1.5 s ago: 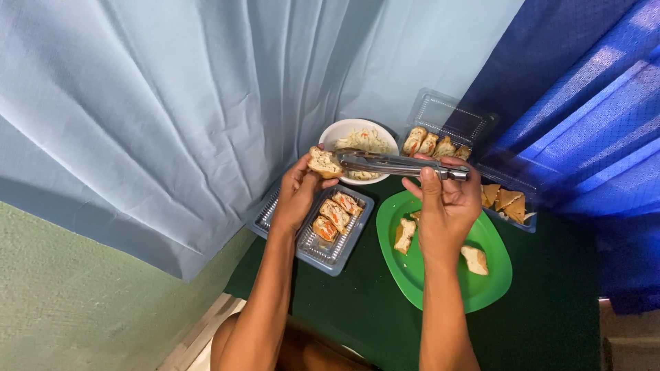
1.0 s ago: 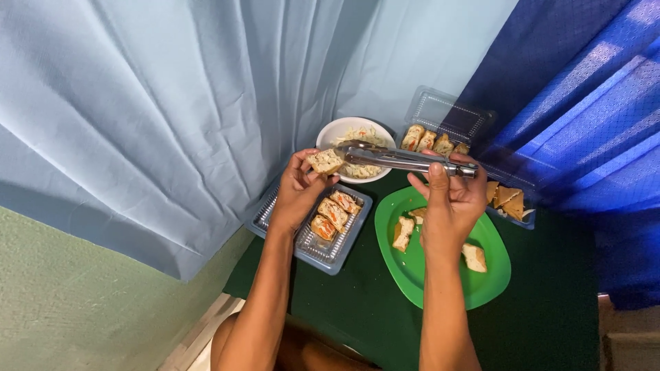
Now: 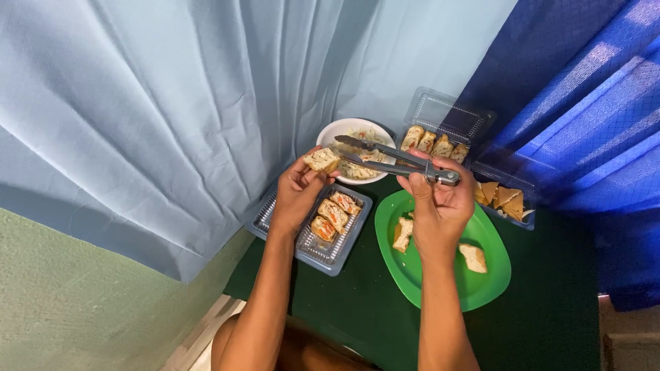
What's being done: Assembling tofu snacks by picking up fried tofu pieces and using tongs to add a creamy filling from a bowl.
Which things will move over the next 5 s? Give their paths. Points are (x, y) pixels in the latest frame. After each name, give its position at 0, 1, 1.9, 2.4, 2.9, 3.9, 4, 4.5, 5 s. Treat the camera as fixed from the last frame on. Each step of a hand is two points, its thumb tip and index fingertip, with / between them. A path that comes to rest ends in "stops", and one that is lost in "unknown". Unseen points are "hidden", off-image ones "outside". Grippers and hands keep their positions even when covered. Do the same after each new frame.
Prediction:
metal tongs: (397, 162) (400, 161) (406, 161) (397, 168) (397, 168) (394, 165) (395, 164) (398, 132) (402, 114)
stuffed fried tofu piece: (322, 161) (322, 161) (326, 163) (328, 165) (329, 166) (328, 166) (329, 166) (308, 150) (311, 150)
left hand: (323, 176)/(318, 149) (326, 182)/(317, 147) (332, 184)/(321, 150) (333, 186)/(325, 151) (334, 185)/(327, 151) (335, 184)/(327, 152) (336, 184)/(326, 153) (316, 162)/(300, 138) (318, 163)/(302, 140)
right hand: (416, 171)/(439, 161) (432, 164)/(452, 159) (446, 163)/(460, 161) (433, 164)/(442, 170) (432, 164)/(439, 168) (429, 163)/(435, 170) (430, 162)/(437, 169) (403, 133)/(429, 126) (408, 98)/(428, 90)

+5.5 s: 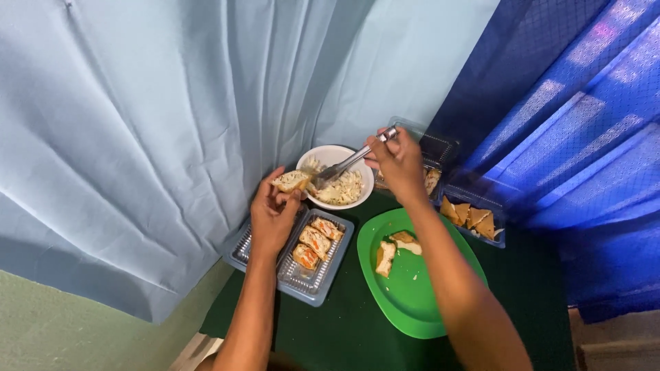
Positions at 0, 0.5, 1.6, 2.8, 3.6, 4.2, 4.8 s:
metal tongs: (351, 161) (360, 163) (352, 163) (363, 164) (373, 151) (370, 167) (361, 167)
right hand: (372, 138)/(379, 134) (380, 142)/(391, 143) (369, 149)/(380, 147) (360, 157)/(370, 147) (368, 149)/(386, 133) (367, 169)/(383, 155) (362, 166)/(372, 158)

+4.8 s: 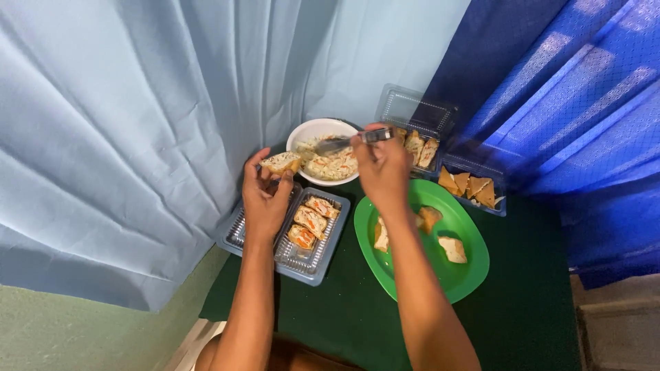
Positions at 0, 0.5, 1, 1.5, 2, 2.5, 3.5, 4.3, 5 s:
metal tongs: (351, 141) (353, 143) (353, 154) (346, 162) (387, 154) (389, 153) (381, 152) (360, 157) (358, 161)
left hand: (291, 174)/(270, 151) (291, 173)/(273, 154) (294, 174)/(281, 161) (291, 170)/(276, 156) (291, 172)/(276, 155) (294, 171)/(277, 156) (294, 175)/(278, 159) (295, 174)/(279, 158) (292, 177)/(283, 157)
right hand: (351, 140)/(362, 130) (354, 143)/(364, 130) (356, 154)/(369, 145) (349, 164)/(360, 153) (393, 153)/(402, 144) (396, 150)/(409, 145) (406, 153)/(415, 151) (386, 155)/(396, 148) (385, 156)/(390, 153)

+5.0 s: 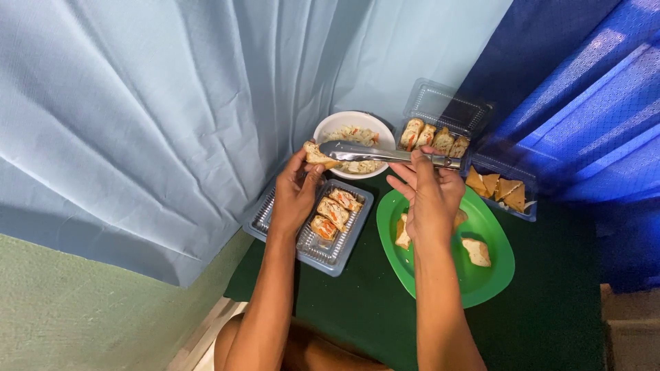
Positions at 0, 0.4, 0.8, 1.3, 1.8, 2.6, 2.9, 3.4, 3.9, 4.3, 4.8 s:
metal tongs: (389, 156) (388, 160) (388, 162) (397, 155) (382, 153) (356, 142) (399, 142) (425, 154) stops
left hand: (320, 169)/(313, 148) (319, 168)/(315, 146) (320, 170)/(316, 146) (317, 168)/(309, 147) (312, 162)/(298, 145) stops
right hand: (417, 152)/(422, 149) (414, 156)/(415, 156) (414, 159)/(413, 158) (430, 155)/(432, 154) (384, 149)/(400, 142) (355, 145)/(365, 134) (400, 145)/(413, 137) (429, 149)/(445, 145) (433, 153)/(448, 149) (437, 150)/(454, 149) (429, 152)/(442, 145)

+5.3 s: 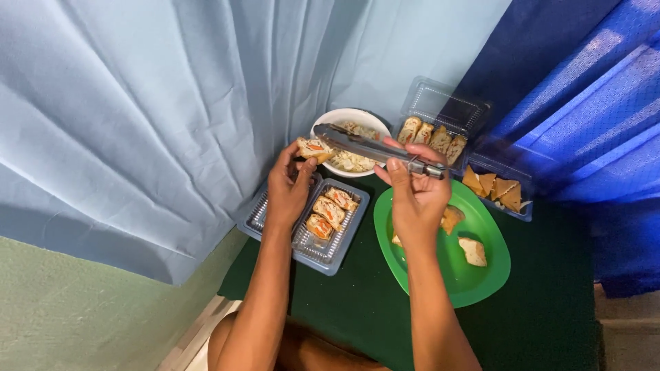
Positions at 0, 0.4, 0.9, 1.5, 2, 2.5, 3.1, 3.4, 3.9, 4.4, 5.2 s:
metal tongs: (378, 150) (380, 150) (398, 149) (365, 154) (396, 146) (395, 146) (389, 150) (384, 149) (382, 149) (383, 154) (382, 161)
stuffed fried tofu piece: (315, 149) (315, 149) (308, 144) (304, 142) (310, 145) (314, 147) (318, 148) (319, 149) (320, 150) (316, 152) (318, 159)
left hand: (314, 160)/(302, 142) (312, 162)/(302, 144) (304, 157)/(293, 139) (302, 154)/(290, 137) (305, 157)/(293, 140) (309, 159)/(298, 139) (311, 160)/(301, 142) (312, 160)/(302, 141) (313, 162)/(307, 142) (312, 161)/(304, 139) (318, 169)/(310, 143)
right hand: (393, 157)/(410, 147) (400, 157)/(417, 146) (416, 152)/(434, 145) (364, 163)/(374, 148) (418, 150)/(436, 144) (423, 152)/(438, 143) (405, 158)/(425, 144) (398, 158)/(419, 145) (400, 156)/(420, 143) (413, 153)/(423, 152) (406, 157)/(415, 160)

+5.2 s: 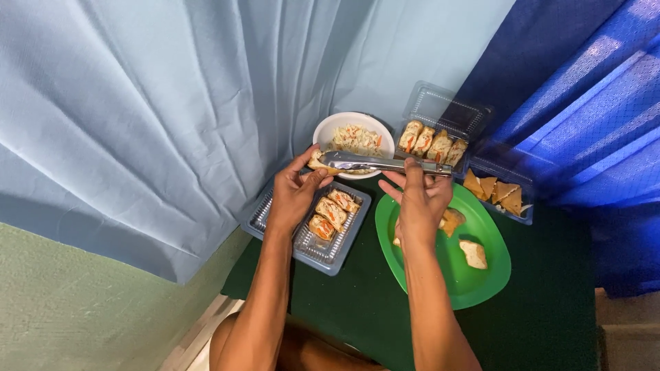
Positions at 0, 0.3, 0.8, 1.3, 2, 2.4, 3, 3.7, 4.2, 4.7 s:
metal tongs: (386, 164) (388, 163) (424, 155) (371, 143) (384, 118) (408, 112) (393, 132) (407, 113) (407, 118) (383, 123)
stuffed fried tofu piece: (323, 162) (323, 159) (320, 152) (315, 149) (314, 146) stops
left hand: (323, 171)/(315, 146) (323, 168)/(310, 141) (317, 162)/(304, 141) (316, 160)/(303, 143) (314, 155)/(301, 140) (317, 158)/(304, 141) (315, 156)/(300, 141) (317, 159)/(304, 142) (316, 158)/(303, 141) (312, 157)/(298, 142)
right hand: (410, 160)/(418, 163) (417, 160)/(426, 162) (449, 156)/(466, 158) (379, 137)/(395, 131) (398, 105)/(411, 102) (418, 98)/(436, 90) (405, 119)/(414, 112) (411, 112)/(433, 89) (415, 119)/(429, 97) (399, 113)/(414, 104)

